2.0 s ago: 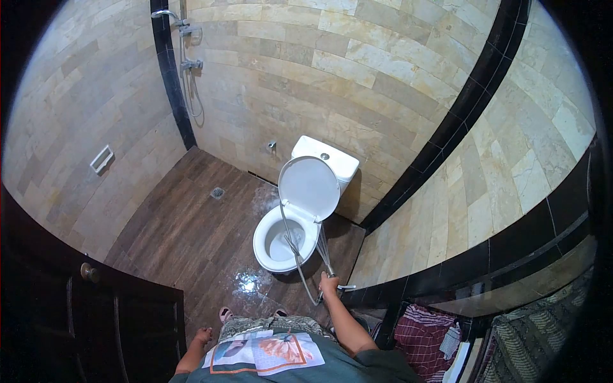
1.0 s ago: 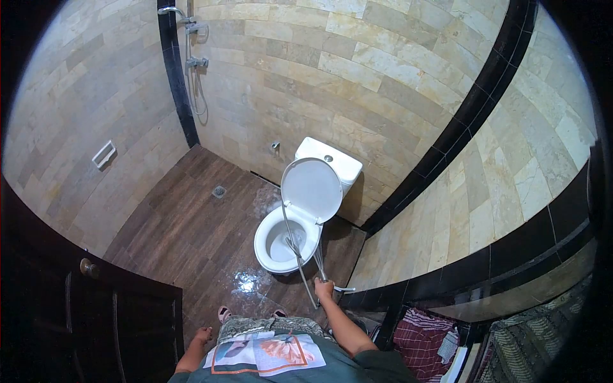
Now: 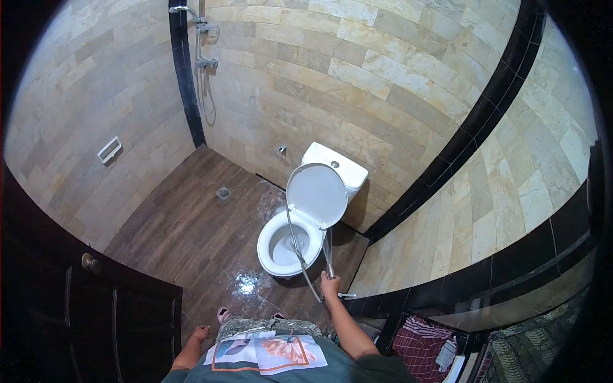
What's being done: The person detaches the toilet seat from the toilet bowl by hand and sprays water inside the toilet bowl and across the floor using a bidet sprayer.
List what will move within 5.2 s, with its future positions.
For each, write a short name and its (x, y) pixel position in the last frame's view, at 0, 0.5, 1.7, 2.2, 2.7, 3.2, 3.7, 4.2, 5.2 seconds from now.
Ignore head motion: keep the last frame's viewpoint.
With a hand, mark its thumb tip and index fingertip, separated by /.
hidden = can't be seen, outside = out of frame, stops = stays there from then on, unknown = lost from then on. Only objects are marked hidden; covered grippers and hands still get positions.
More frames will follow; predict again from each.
chrome bidet sprayer: (331, 277) (338, 275) (233, 265) (228, 257) (233, 248) (239, 247) (251, 252) (266, 249) (256, 256)
left hand: (209, 326)/(209, 330) (211, 323)/(212, 328) (167, 318)/(167, 324) (152, 313)/(152, 318) (158, 314)/(158, 318) stops
right hand: (323, 273)/(325, 280) (331, 270)/(332, 276) (236, 269)/(240, 270) (231, 260)/(235, 261) (231, 254)/(236, 255) (236, 252)/(241, 254) (246, 255)/(252, 259) (258, 248)/(261, 257) (249, 257)/(255, 264)

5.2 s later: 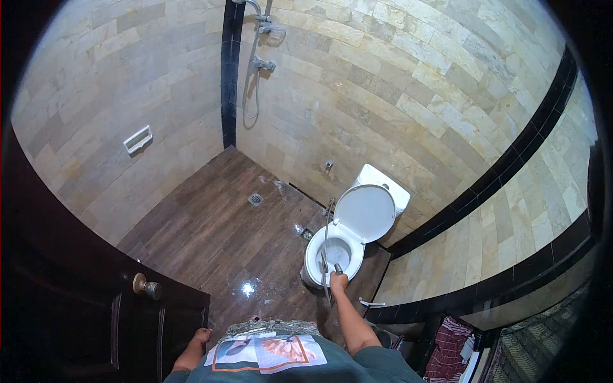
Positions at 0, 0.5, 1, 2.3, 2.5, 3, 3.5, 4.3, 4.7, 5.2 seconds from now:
chrome bidet sprayer: (338, 270) (328, 281) (313, 294) (329, 318) (316, 313) (297, 308) (280, 290) (304, 242) (313, 245) (320, 215)
left hand: (212, 330)/(210, 335) (213, 331)/(212, 335) (224, 352)/(225, 356) outside outside outside (203, 377)/outside (214, 317)/(214, 322) (213, 291)/(211, 296) (212, 239)/(209, 245)
right hand: (332, 271)/(335, 277) (324, 284)/(328, 287) (316, 299)/(318, 296) (334, 317)/(335, 317) (321, 313)/(322, 313) (303, 309)/(304, 308) (285, 295)/(287, 294) (302, 245)/(304, 247) (311, 244)/(314, 248) (317, 217)/(319, 222)

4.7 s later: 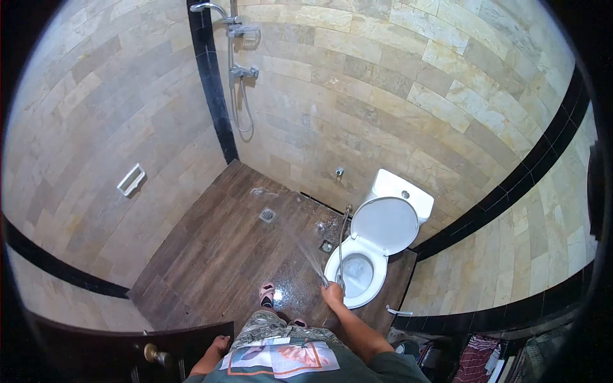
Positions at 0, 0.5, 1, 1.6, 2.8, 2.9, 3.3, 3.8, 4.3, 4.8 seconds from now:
chrome bidet sprayer: (326, 284) (330, 250) (331, 246) (334, 252) (371, 323) (376, 331) (396, 340) (402, 345) (400, 341) (407, 335)
left hand: (228, 336)/(227, 339) (220, 282)/(218, 288) (220, 263)/(217, 268) (217, 264)/(218, 268) (237, 264)/(236, 266) (246, 263)/(243, 264) (271, 282)/(267, 284) (274, 306)/(268, 306) (270, 305)/(265, 306) (265, 315)/(261, 317)
right hand: (323, 285)/(326, 287) (327, 254)/(330, 258) (327, 248)/(331, 254) (330, 253)/(334, 260) (373, 315)/(369, 319) (375, 324)/(371, 327) (394, 335)/(389, 338) (400, 339)/(397, 342) (398, 336)/(396, 338) (403, 331)/(401, 334)

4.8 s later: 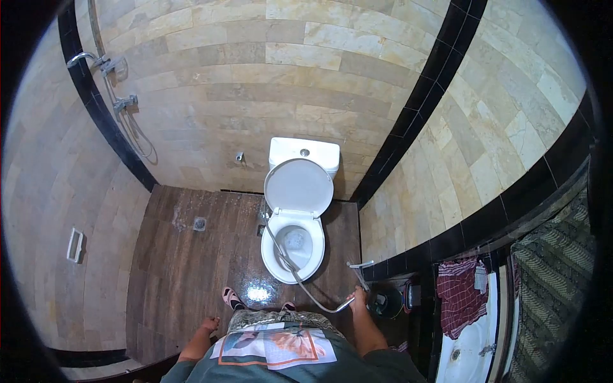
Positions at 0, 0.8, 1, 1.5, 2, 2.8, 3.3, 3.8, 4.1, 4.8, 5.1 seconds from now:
chrome bidet sprayer: (363, 288) (366, 276) (366, 276) (362, 278) (355, 276) (340, 276) (337, 277) (339, 274) (328, 272) (302, 274) (300, 272)
left hand: (219, 317)/(218, 322) (218, 316)/(218, 319) (219, 318)/(218, 322) (220, 321)/(220, 326) (221, 321)/(221, 325) (221, 321)/(221, 325) (221, 321)/(221, 327) (222, 317)/(223, 322) (255, 274)/(255, 277) (299, 234)/(302, 234) (296, 235)/(300, 235)
right hand: (356, 286)/(357, 289) (360, 273)/(360, 277) (358, 273)/(359, 279) (354, 276)/(355, 281) (346, 277)/(347, 281) (330, 275)/(333, 280) (328, 277)/(332, 280) (330, 274)/(333, 277) (322, 273)/(325, 280) (298, 276)/(302, 283) (294, 272)/(297, 280)

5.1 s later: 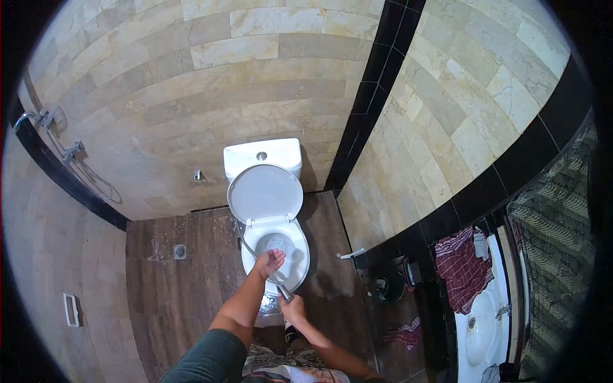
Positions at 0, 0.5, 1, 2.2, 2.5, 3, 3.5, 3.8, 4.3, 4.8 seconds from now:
chrome bidet sprayer: (285, 294) (287, 276) (267, 276) (255, 283) (250, 252) (255, 243) (234, 248) (237, 242) (290, 279) (302, 288)
left hand: (272, 250)/(277, 250) (275, 275)/(283, 280) (269, 290)/(266, 289) (252, 292)/(251, 297) (247, 265)/(249, 273) (253, 257)/(256, 261) (236, 261)/(240, 266) (236, 256)/(240, 262) (290, 293)/(283, 285) (283, 318)/(267, 294)
right hand: (280, 296)/(285, 302) (277, 275)/(276, 284) (282, 260)/(274, 268) (313, 277)/(313, 273) (349, 314)/(349, 312) (358, 322)/(357, 324) (348, 318)/(348, 318) (350, 316)/(349, 317) (304, 293)/(297, 290) (297, 287)/(294, 295)

